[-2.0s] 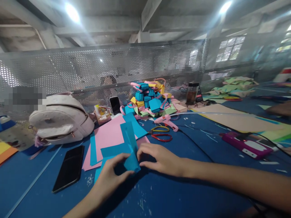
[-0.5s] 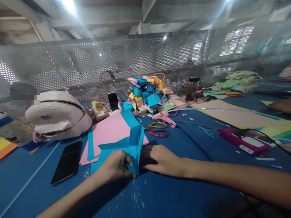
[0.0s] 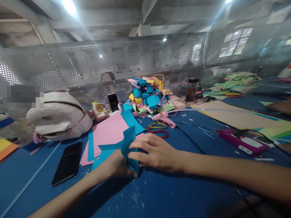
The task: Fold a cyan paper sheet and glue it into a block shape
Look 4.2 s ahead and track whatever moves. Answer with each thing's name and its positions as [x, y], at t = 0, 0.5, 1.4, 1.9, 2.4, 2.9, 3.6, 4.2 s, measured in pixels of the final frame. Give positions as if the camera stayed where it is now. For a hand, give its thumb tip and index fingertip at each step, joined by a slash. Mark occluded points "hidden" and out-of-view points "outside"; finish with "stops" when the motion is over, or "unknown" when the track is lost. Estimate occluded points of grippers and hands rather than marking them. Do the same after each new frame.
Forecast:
cyan folded paper sheet: [126, 147] [113, 147] [126, 144] [128, 131] [115, 129] [119, 144] [119, 145] [114, 141]
left hand: [137, 175]/[138, 160] [139, 171]/[140, 161] [132, 176]/[136, 167] [117, 143]/[106, 120] unknown
right hand: [137, 160]/[129, 155] [135, 154]/[129, 155] [144, 163]/[145, 168] [135, 133]/[136, 133] [124, 139]/[124, 139] [134, 157]/[133, 157] [165, 122]/[165, 119] [161, 128]/[158, 127]

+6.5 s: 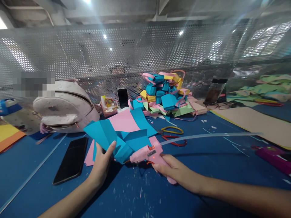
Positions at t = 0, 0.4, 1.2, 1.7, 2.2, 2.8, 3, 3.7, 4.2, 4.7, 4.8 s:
pink hot glue gun: [152, 154] [154, 152] [158, 151] [160, 150] [161, 152] [161, 156] [162, 154] [162, 155] [168, 146] [187, 119] [187, 118]
right hand: [152, 164]/[154, 168] [154, 163]/[155, 166] [158, 161]/[160, 166] [161, 159]/[168, 168] [162, 162]/[162, 165] [162, 167]/[164, 169] [162, 164]/[164, 169] [161, 164]/[163, 167] [167, 155]/[164, 162] [182, 124]/[186, 127] [181, 123]/[185, 127]

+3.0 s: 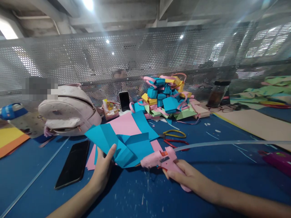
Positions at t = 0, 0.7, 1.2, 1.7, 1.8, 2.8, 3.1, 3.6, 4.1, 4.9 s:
pink hot glue gun: [164, 159] [164, 160] [171, 153] [192, 124] [191, 123] [182, 124] stops
left hand: [115, 143]/[111, 136] [115, 142]/[110, 136] [114, 142]/[109, 136] [115, 143]/[109, 135] [115, 143]/[109, 135] [115, 145]/[108, 136] [116, 145]/[110, 137] [118, 147]/[113, 137] [121, 148]/[116, 138] [115, 144]/[110, 133]
right hand: [165, 170]/[166, 175] [164, 170]/[166, 173] [169, 161]/[166, 167] [185, 128]/[189, 131] [184, 127]/[188, 130] [187, 133]/[188, 130] [162, 180]/[152, 154] [144, 164]/[137, 157] [140, 170]/[141, 163] [143, 170]/[143, 166]

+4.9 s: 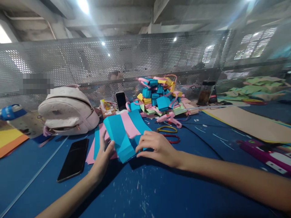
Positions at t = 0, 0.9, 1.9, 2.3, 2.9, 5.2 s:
left hand: [113, 138]/[108, 129] [129, 161]/[129, 153] [127, 162]/[128, 158] [126, 162]/[129, 158] [124, 161]/[126, 157] unknown

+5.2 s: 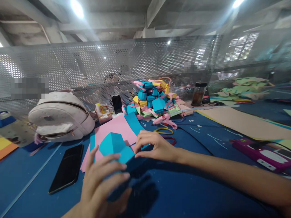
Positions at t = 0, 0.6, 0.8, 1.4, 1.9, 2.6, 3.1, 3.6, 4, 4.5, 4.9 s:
right hand: [135, 159]/[135, 156] [133, 164]/[135, 160] [134, 163]/[135, 160] [133, 163]/[135, 160] [134, 161]/[136, 158] [133, 164]/[135, 161] [133, 164]/[134, 159] [133, 165]/[133, 162] [132, 166]/[133, 164] [131, 169]/[132, 166] [131, 169]/[132, 166]

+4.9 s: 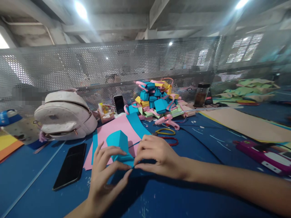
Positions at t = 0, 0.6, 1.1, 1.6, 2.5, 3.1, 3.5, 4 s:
right hand: [135, 167]/[136, 165] [135, 167]/[136, 164] [135, 169]/[136, 166] [136, 162]/[137, 160] [137, 164]/[136, 162] [137, 160]/[137, 160] [139, 158]/[140, 158] [137, 162]/[135, 157]

